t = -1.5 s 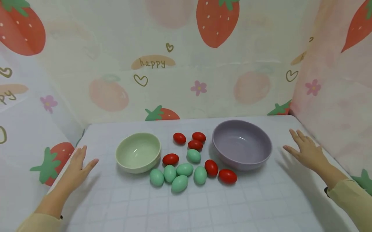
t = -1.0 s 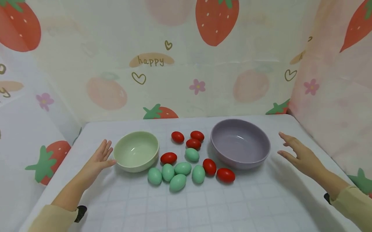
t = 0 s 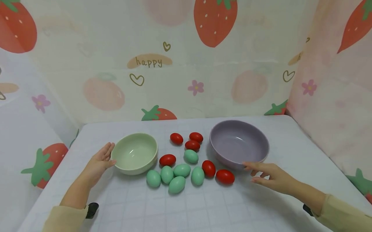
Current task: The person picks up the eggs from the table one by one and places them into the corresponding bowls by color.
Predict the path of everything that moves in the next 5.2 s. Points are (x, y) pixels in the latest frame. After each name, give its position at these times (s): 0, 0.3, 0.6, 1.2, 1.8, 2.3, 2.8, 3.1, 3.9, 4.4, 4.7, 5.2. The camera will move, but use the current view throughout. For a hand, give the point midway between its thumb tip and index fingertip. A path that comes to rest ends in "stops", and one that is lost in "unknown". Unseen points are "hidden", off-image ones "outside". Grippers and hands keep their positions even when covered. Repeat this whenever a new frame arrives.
red egg: (225, 177) (225, 177) (225, 177) (225, 177) (225, 176) (225, 175) (222, 170) (217, 164) (200, 158) (188, 151) (182, 148) (174, 143)
right hand: (240, 168) (230, 171) (223, 174) (219, 171) (219, 173) (220, 172) (216, 165) (213, 158) (198, 151) (186, 145) (181, 141) (173, 136)

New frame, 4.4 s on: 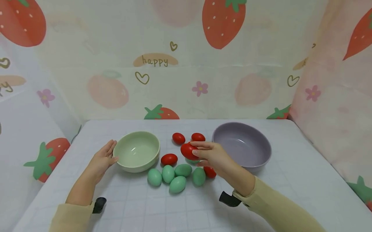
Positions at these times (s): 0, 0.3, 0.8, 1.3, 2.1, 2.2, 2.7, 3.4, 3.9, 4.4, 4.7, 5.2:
red egg: (190, 151) (185, 148) (177, 143) (169, 140) (153, 141) (151, 140) (143, 144) (134, 155) (133, 160) stops
right hand: (189, 145) (183, 141) (176, 136) (168, 134) (154, 133) (153, 133) (144, 136) (133, 148) (132, 153) (133, 154) (134, 153) (137, 151)

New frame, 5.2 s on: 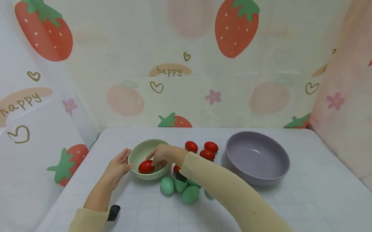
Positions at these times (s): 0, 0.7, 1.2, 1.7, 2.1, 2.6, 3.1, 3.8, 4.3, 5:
red egg: (177, 169) (177, 169) (177, 169) (177, 169) (177, 169) (177, 169) (183, 168) (183, 163) (182, 153) (170, 151)
right hand: (150, 159) (159, 151) (174, 146) (185, 148) (183, 155) (179, 161) (178, 163) (179, 156) (178, 147) (167, 145)

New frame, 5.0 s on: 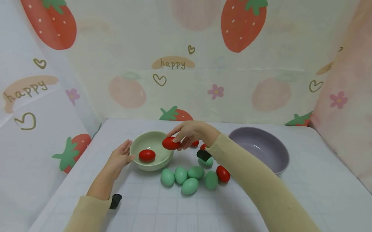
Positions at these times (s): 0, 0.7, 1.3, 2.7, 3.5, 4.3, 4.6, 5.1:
red egg: (171, 143) (154, 150) (151, 157) (148, 160) stops
right hand: (169, 137) (153, 143) (149, 150) (148, 153) (154, 146) (175, 127) (183, 124) (189, 128)

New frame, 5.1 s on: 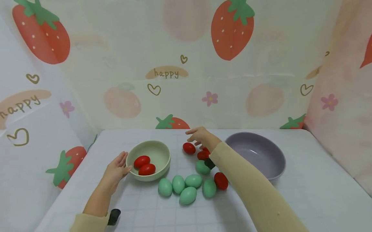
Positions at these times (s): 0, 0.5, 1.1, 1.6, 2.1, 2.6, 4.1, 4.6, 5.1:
red egg: (189, 148) (189, 148) (190, 147) (190, 146) (189, 142) (188, 142) (171, 148) (161, 150) (155, 152)
right hand: (185, 135) (185, 141) (185, 143) (185, 141) (186, 138) (185, 137) (169, 141) (160, 142) (154, 145)

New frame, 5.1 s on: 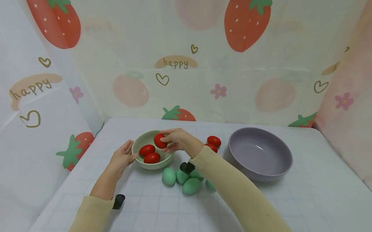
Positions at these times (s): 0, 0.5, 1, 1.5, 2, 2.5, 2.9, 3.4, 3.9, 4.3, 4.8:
right hand: (160, 135) (158, 136) (156, 137) (155, 140) (157, 140) (162, 135) (173, 125) (186, 121) (201, 129) (207, 132) (214, 139)

